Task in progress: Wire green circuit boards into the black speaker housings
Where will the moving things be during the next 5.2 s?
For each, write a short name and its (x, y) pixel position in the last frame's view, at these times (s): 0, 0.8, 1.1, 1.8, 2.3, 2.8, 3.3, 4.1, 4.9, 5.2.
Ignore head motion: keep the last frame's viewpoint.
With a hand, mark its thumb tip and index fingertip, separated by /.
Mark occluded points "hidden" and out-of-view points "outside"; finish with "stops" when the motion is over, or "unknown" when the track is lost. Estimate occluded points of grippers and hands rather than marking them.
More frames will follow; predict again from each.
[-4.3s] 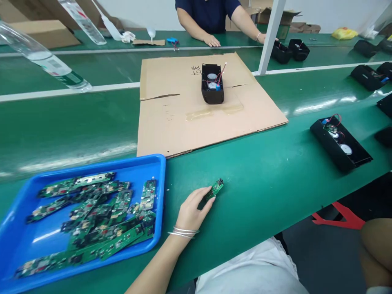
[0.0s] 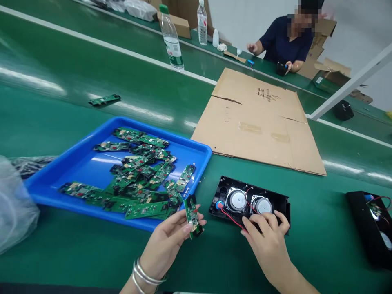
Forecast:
green circuit board: (193, 216) (208, 234) (212, 236) (214, 240) (213, 242) (221, 229) (226, 219) (235, 220) (238, 217) (239, 217)
left hand: (196, 220)/(197, 208) (215, 241)/(215, 224) (215, 244)/(218, 229) (216, 247)/(223, 234) (222, 247)/(226, 231) (236, 234)/(235, 220) (244, 224)/(243, 209) (248, 224)/(253, 209) (245, 218)/(257, 209) (240, 221)/(255, 211)
right hand: (251, 223)/(244, 224) (224, 231)/(221, 239) (226, 232)/(222, 238) (225, 235)/(221, 239) (260, 225)/(252, 214) (262, 224)/(259, 225) (261, 216)/(251, 215) (255, 218)/(251, 222) (249, 217)/(248, 213) (248, 217)/(246, 209)

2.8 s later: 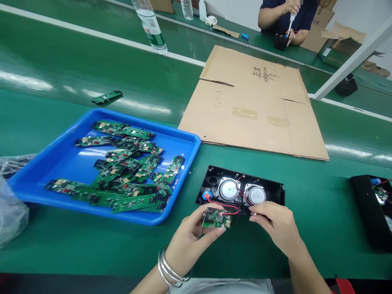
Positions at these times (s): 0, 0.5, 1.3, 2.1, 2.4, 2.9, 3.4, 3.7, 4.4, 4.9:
green circuit board: (217, 218) (222, 208) (231, 209) (234, 206) (235, 206) (229, 205) (229, 202) (228, 203) (228, 200) (231, 206)
left hand: (223, 226)/(223, 212) (231, 216)/(231, 200) (235, 216)/(242, 200) (231, 210)/(245, 200) (226, 212)/(243, 202) (230, 211)/(234, 200) (234, 206)/(238, 196) (235, 209)/(239, 196) (237, 208)/(240, 196) (233, 209)/(242, 198)
right hand: (252, 215)/(250, 215) (249, 207)/(240, 205) (244, 209)/(240, 213) (236, 209)/(238, 204) (235, 209)/(235, 199) (251, 190)/(249, 188) (247, 203)/(241, 206) (248, 204)/(245, 209) (246, 208)/(238, 211) (243, 206)/(239, 209)

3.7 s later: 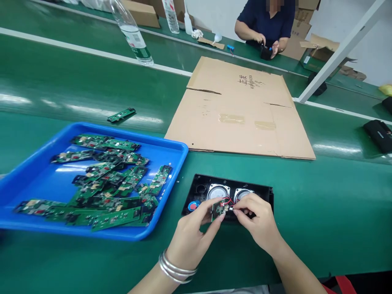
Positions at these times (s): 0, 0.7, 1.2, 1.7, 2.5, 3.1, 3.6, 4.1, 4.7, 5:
black speaker housing: (229, 198) (229, 198) (229, 198) (227, 199) (306, 195) (352, 192) stops
green circuit board: (220, 210) (220, 206) (224, 212) (217, 222) (382, 193) stops
black speaker housing: hidden (256, 81) (256, 81) (256, 81) (256, 81) (258, 81) (254, 143) (247, 210) (244, 202) (244, 202)
green circuit board: (121, 115) (121, 115) (121, 115) (121, 115) (121, 115) (121, 115) (121, 115) (121, 115) (149, 107) hidden
left hand: (221, 214)/(225, 201) (223, 213)/(227, 201) (219, 215)/(229, 203) (220, 225)/(229, 212) (236, 121)/(235, 123) (254, 91)/(245, 80) (226, 149)/(223, 129) (193, 216)/(215, 173) (166, 112)/(166, 110) (159, 197)/(174, 173)
right hand: (235, 208)/(232, 213) (233, 213)/(226, 216) (230, 211)/(226, 214) (238, 239)/(246, 177) unknown

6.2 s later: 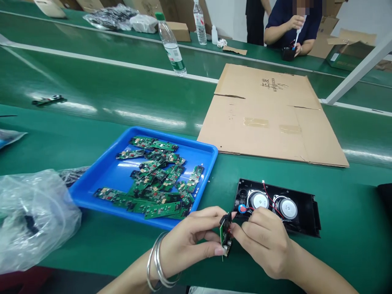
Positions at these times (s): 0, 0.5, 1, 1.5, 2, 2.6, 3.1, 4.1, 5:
green circuit board: (225, 233) (237, 245) (258, 226) (260, 215) (260, 211) (263, 214) (263, 219) hidden (264, 210)
left hand: (230, 252)/(238, 237) (239, 256)/(246, 237) (266, 231)/(268, 216) (264, 222)/(269, 208) (264, 217)/(267, 202) (265, 218)/(269, 203) (261, 221)/(278, 213) unknown
right hand: (243, 241)/(229, 230) (294, 210)/(283, 211) (282, 208)/(278, 211) (282, 209)/(285, 204) (274, 213)/(272, 214) (278, 215)/(269, 214) (272, 212)/(266, 213) (285, 197)/(286, 190) (284, 214)/(275, 215)

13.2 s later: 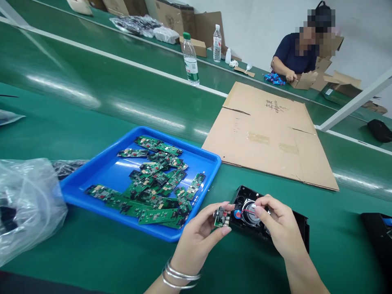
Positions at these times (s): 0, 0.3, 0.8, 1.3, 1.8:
green circuit board: (222, 218) (231, 232) (234, 234) (227, 227) (245, 238)
left hand: (229, 225)/(229, 205) (237, 235)/(243, 217) (236, 241)/(247, 220) (236, 238)/(235, 216) (254, 246)/(248, 231)
right hand: (256, 204)/(254, 212) (239, 223)/(245, 238) (239, 227)/(246, 242) (256, 216)/(248, 213) (283, 239)/(273, 249)

